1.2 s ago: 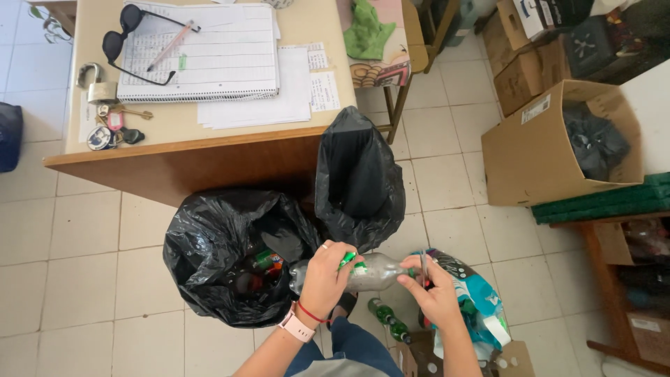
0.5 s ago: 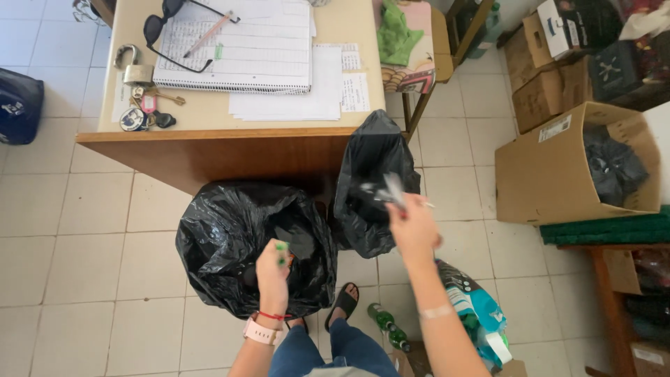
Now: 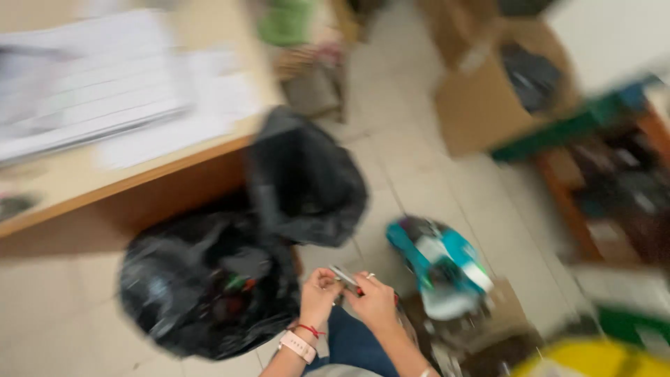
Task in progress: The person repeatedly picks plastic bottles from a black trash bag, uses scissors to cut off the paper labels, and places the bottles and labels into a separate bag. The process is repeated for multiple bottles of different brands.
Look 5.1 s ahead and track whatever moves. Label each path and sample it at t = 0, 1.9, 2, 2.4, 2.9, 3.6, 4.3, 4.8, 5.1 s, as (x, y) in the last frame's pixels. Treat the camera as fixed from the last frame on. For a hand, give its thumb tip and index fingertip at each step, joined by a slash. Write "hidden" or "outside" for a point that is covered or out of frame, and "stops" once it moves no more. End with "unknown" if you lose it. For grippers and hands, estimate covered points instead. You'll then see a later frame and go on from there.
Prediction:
red and black scissors: (353, 285) (456, 327) (452, 331) (425, 328) (373, 295) (337, 312) (282, 332) (346, 326) (372, 319)
black trash bag of bottles: (209, 283) (209, 283) (209, 283) (209, 283) (194, 292) (222, 275) (200, 287) stops
blue-capped water bottle: hidden hidden hidden hidden hidden hidden (234, 297) (316, 289) (344, 289)
blue water bottle label: hidden hidden hidden hidden hidden hidden (221, 282) (306, 272) (336, 271)
right hand: (344, 289)/(350, 279) (459, 327)/(458, 323) (455, 332)/(454, 324) (421, 324)/(429, 312) (370, 302)/(372, 288) (333, 311)/(330, 319) (274, 328)/(277, 338) (341, 315)/(342, 332) (368, 302)/(369, 311)

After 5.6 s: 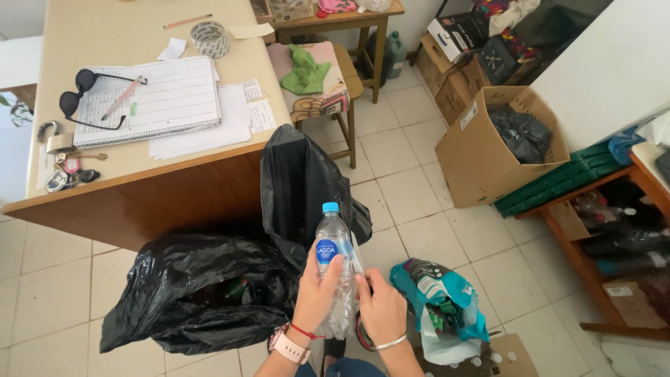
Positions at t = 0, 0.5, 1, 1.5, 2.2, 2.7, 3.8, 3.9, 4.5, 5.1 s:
red and black scissors: (362, 291) (416, 276) (435, 276) (438, 320) (469, 352) (440, 293) (262, 261) (258, 252) (271, 274) (316, 282)
black trash bag of bottles: (201, 293) (201, 293) (201, 293) (201, 293) (201, 293) (201, 293) (214, 278) (216, 277) (211, 281) (201, 292)
blue-capped water bottle: (334, 270) (364, 317) (384, 301) (401, 320) (437, 344) (399, 264) hidden hidden hidden hidden
blue water bottle label: (328, 251) (372, 291) (375, 275) (358, 260) hidden hidden hidden hidden hidden hidden
left hand: (337, 258)/(326, 239) (368, 293)/(381, 283) (362, 275)/(372, 275) (353, 258)/(359, 259) (301, 285)/(300, 273) (274, 285)/(272, 276) (188, 251)/(188, 243) (214, 271)/(214, 265) (184, 305)/(152, 303) (115, 307)/(125, 311)
right hand: (357, 277)/(363, 287) (397, 256)/(391, 256) (417, 261)/(417, 267) (419, 301)/(420, 282) (467, 330)/(471, 335) (439, 269)/(435, 267) (258, 267)/(261, 245) (255, 256)/(258, 232) (250, 273)/(285, 262) (300, 278)/(303, 275)

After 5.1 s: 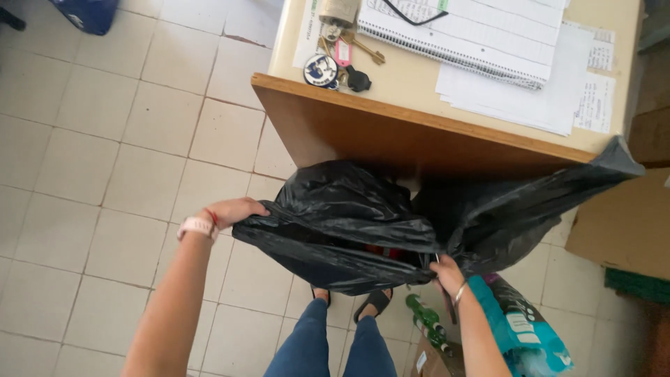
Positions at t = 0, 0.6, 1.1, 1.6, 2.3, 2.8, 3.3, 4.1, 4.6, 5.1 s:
red and black scissors: (443, 278) (459, 264) (450, 265) (433, 320) (448, 327) outside outside outside outside outside
black trash bag of bottles: (340, 230) (350, 220) (355, 221) (354, 231) stops
green-capped clear bottle: hidden hidden (352, 231) (353, 236) (420, 287) outside outside outside outside outside
green bottle label: hidden hidden hidden hidden (421, 275) outside outside outside (587, 363) outside
left hand: (270, 210)/(273, 214) (241, 172)/(251, 168) (352, 260)/(355, 237) (356, 240)/(343, 230) (417, 305)/(410, 262) outside/(614, 342) outside outside/(645, 376) (584, 361)/outside outside
right hand: (429, 264)/(430, 260) (452, 248)/(454, 239) (432, 261)/(450, 256) (428, 301)/(429, 296) (441, 344)/(439, 323) outside/(627, 376) outside outside outside outside

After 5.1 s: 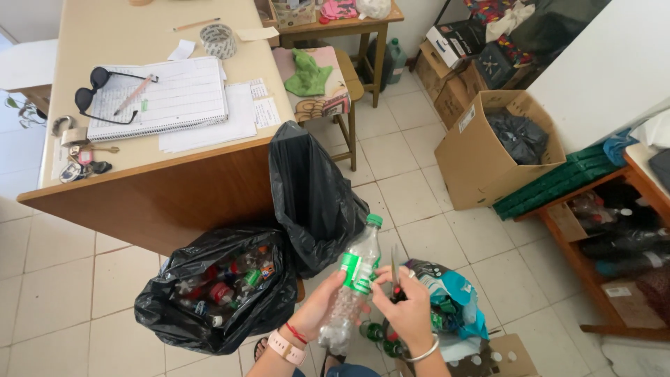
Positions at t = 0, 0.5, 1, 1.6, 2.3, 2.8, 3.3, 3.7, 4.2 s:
red and black scissors: (397, 288) (392, 296) (377, 334) (443, 367) (418, 354) (418, 299) (417, 294) (408, 300) (426, 299)
green-capped clear bottle: (352, 283) (354, 275) (354, 268) (348, 293) (396, 287) (386, 280) (381, 280) (380, 291) (385, 292)
green bottle label: (355, 272) (353, 268) (354, 258) (347, 285) (394, 285) (387, 275) (382, 272) (383, 280) (388, 283)
left hand: (344, 269)/(365, 276) (352, 272)/(357, 252) (351, 261)/(356, 250) (351, 283)/(342, 270) (394, 286)/(389, 269) (380, 269)/(391, 268) (376, 269)/(379, 256) (372, 273)/(389, 287) (378, 274)/(398, 282)
right hand: (375, 284)/(377, 287) (373, 278)/(378, 260) (359, 297)/(362, 303) (457, 339)/(459, 344) (400, 303)/(402, 294) (388, 293)/(398, 287) (393, 288)/(397, 287) (397, 293)/(400, 301) (399, 298)/(407, 293)

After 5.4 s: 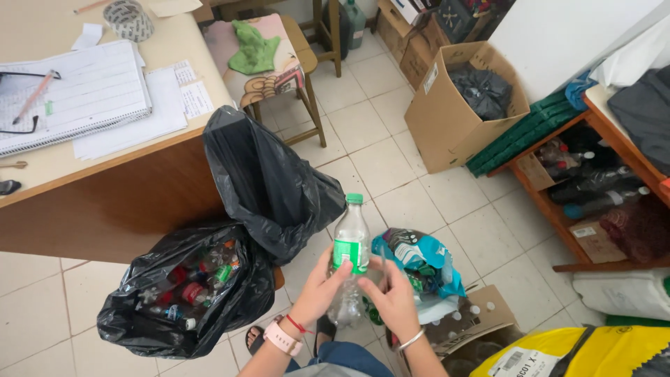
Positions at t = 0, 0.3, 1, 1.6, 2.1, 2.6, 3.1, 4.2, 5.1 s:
red and black scissors: (384, 281) (383, 337) (370, 314) (394, 254) (392, 250) (397, 265) (398, 254) (401, 268) (394, 295)
green-capped clear bottle: (350, 260) (353, 265) (368, 237) (360, 236) (358, 237) (359, 232) (340, 240) (376, 225) (367, 237)
green bottle label: (350, 257) (352, 254) (369, 228) (359, 236) (357, 239) (357, 244) (352, 231) (336, 235) (318, 246)
left hand: (349, 263)/(345, 239) (336, 251)/(345, 238) (356, 259)/(347, 245) (364, 259)/(336, 216) (366, 262)/(339, 218) (365, 262)/(342, 225) (331, 248)/(334, 226) (305, 222)/(320, 234) (323, 237)/(328, 243)
right hand: (357, 284)/(367, 267) (354, 294)/(346, 278) (384, 266)/(359, 256) (377, 260)/(384, 242) (381, 253)/(382, 246) (375, 257)/(376, 259) (405, 236)/(404, 236) (372, 273)/(382, 259) (358, 277)/(362, 258)

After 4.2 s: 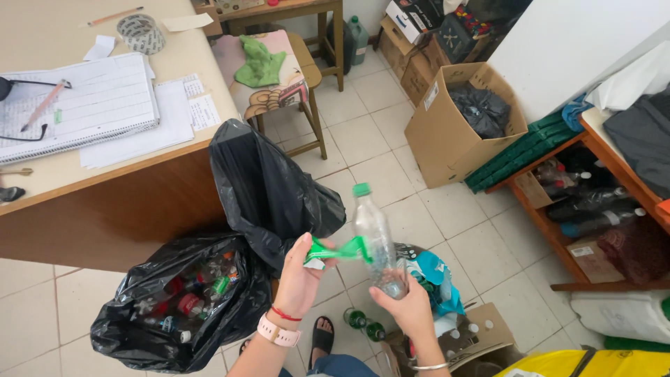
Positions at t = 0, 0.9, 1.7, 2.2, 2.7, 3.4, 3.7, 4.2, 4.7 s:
red and black scissors: (401, 285) (394, 312) (420, 342) (430, 354) (436, 365) (416, 350) (364, 355) (292, 337) (199, 314)
green-capped clear bottle: (377, 241) (368, 252) (359, 279) (248, 220) hidden hidden hidden hidden hidden
green bottle label: (337, 250) (319, 260) (359, 287) (418, 317) (439, 319) (414, 303) (414, 303) hidden hidden
red-labelled white-capped bottle: hidden hidden hidden hidden hidden hidden hidden (189, 293) (142, 249)
left hand: (308, 236)/(322, 248) (325, 252)/(329, 257) (349, 255)/(348, 243) (264, 222)/(252, 212) (259, 289)/(260, 274) (181, 359)/(185, 347) (202, 307)/(202, 294) (200, 302)/(180, 281) (139, 313)/(152, 273)
right hand: (372, 289)/(382, 275) (358, 293)/(362, 273) (358, 317)/(368, 294) (418, 326)/(429, 327) (440, 331)/(438, 318) (398, 325)/(403, 332) (350, 335)/(351, 336) (288, 313)/(282, 316) (195, 293)/(191, 291)

